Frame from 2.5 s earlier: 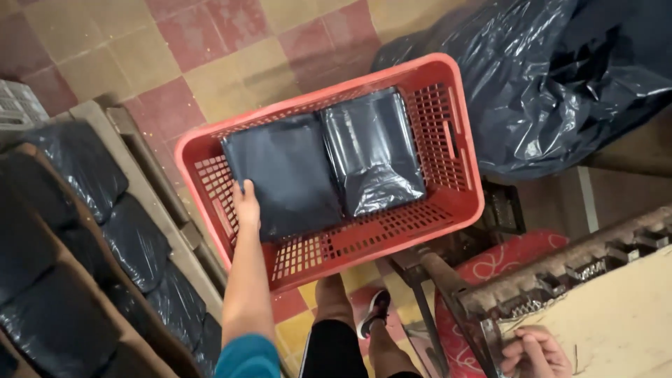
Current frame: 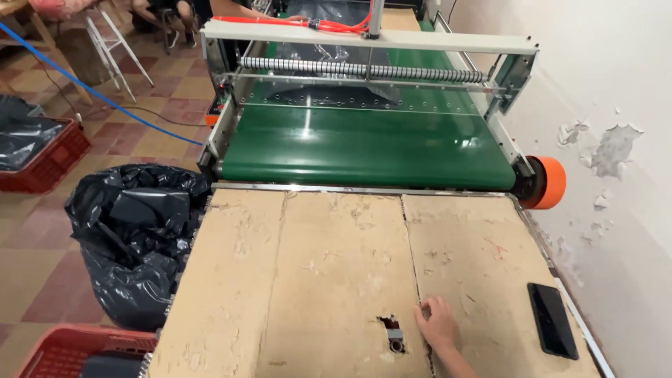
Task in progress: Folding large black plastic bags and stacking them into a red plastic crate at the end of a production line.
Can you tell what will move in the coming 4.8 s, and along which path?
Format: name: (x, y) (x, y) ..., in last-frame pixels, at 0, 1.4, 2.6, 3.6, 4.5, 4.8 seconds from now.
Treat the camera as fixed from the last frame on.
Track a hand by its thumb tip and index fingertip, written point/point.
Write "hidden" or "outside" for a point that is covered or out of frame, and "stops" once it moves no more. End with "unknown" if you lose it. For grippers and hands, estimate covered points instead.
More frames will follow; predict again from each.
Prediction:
black plastic bag: (331, 68) (331, 68) (331, 68) (331, 68) (400, 290) (373, 328)
right hand: (417, 307)/(422, 312) (413, 308)/(420, 313) (413, 306)/(420, 312) (408, 311)/(419, 317) (439, 300)/(461, 278) (471, 367)/(473, 376)

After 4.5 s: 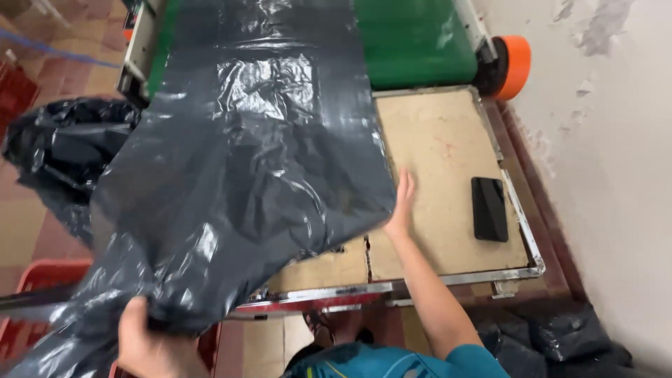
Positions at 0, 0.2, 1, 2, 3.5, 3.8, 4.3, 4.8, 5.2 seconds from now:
black plastic bag: (242, 178) (255, 222) (253, 153) (239, 157) (264, 176) (264, 185) (279, 198) (240, 172) (245, 188)
right hand: (376, 198)/(398, 174) (387, 251)/(388, 259) (382, 203)/(402, 203) (321, 241)/(327, 219) (382, 139)/(379, 144) (386, 147)/(374, 151) (364, 124)/(365, 123) (392, 199)/(385, 196) (281, 239)/(289, 207)

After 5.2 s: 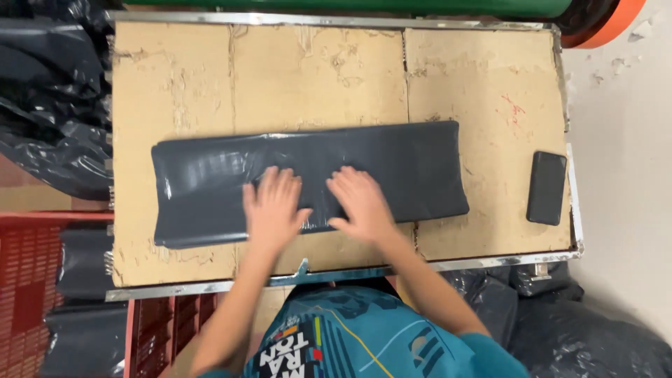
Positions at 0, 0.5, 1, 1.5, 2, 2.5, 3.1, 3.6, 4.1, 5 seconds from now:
black plastic bag: (310, 183) (314, 182) (316, 181) (329, 212) (374, 183) (375, 191) (386, 240) (190, 357) (2, 355) (72, 278)
left hand: (302, 210)/(291, 182) (282, 182)/(262, 153) (242, 225)/(223, 190) (319, 247)/(315, 246) (308, 180)/(309, 189) (357, 152)/(345, 133) (380, 278)/(369, 257) outside outside (60, 315)/(55, 325)
right hand: (326, 222)/(332, 181) (349, 170)/(365, 140) (389, 162)/(412, 140) (304, 280)/(301, 258) (374, 245)/(370, 236) (425, 266)/(414, 263) (441, 196)/(442, 173) (239, 349)/(239, 332) (41, 312)/(40, 300) (92, 252)/(95, 247)

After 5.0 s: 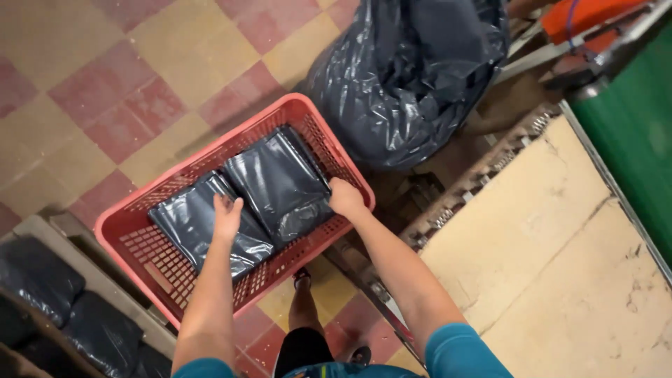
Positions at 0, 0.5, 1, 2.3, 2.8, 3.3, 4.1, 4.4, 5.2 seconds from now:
black plastic bag: (278, 184) (298, 174) stops
left hand: (240, 197)/(218, 194) (295, 290)/(282, 280) outside (529, 317)/(519, 311) stops
right hand: (334, 198)/(332, 192) (461, 328)/(461, 311) outside outside stops

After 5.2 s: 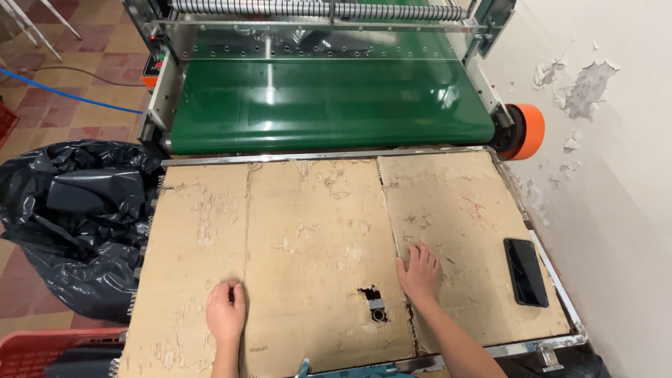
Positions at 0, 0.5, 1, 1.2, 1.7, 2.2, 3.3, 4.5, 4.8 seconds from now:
black plastic bag: (286, 29) (286, 29) (286, 29) (286, 29) (286, 29) (286, 29) (286, 29) (358, 314) outside
left hand: (236, 286)/(238, 289) (236, 287)/(238, 289) (236, 288)/(238, 290) (236, 287)/(239, 290) (237, 287)/(239, 289) (237, 287)/(238, 290) (282, 173)/(291, 177) outside unknown
right hand: (399, 259)/(410, 247) (400, 259)/(410, 247) (396, 259)/(408, 246) (393, 260)/(409, 245) (393, 259)/(409, 246) (394, 260)/(409, 246) (393, 260)/(409, 246) (442, 278)/(438, 278) outside

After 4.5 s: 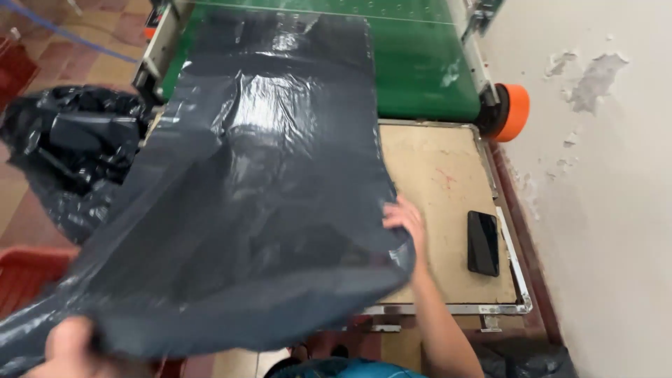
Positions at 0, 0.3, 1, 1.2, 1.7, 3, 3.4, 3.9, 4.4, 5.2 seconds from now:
black plastic bag: (257, 200) (265, 238) (259, 172) (259, 172) (263, 194) (284, 176) (280, 177) (274, 195) (275, 206) (282, 212)
right hand: (388, 224)/(386, 225) (398, 338)/(398, 334) (384, 238)/(399, 239) (380, 243)/(392, 241) (406, 283)/(410, 292) (375, 123)/(395, 122) (381, 124)/(387, 118) (389, 184)/(389, 183) (378, 186)/(367, 183) (379, 143)/(378, 141)

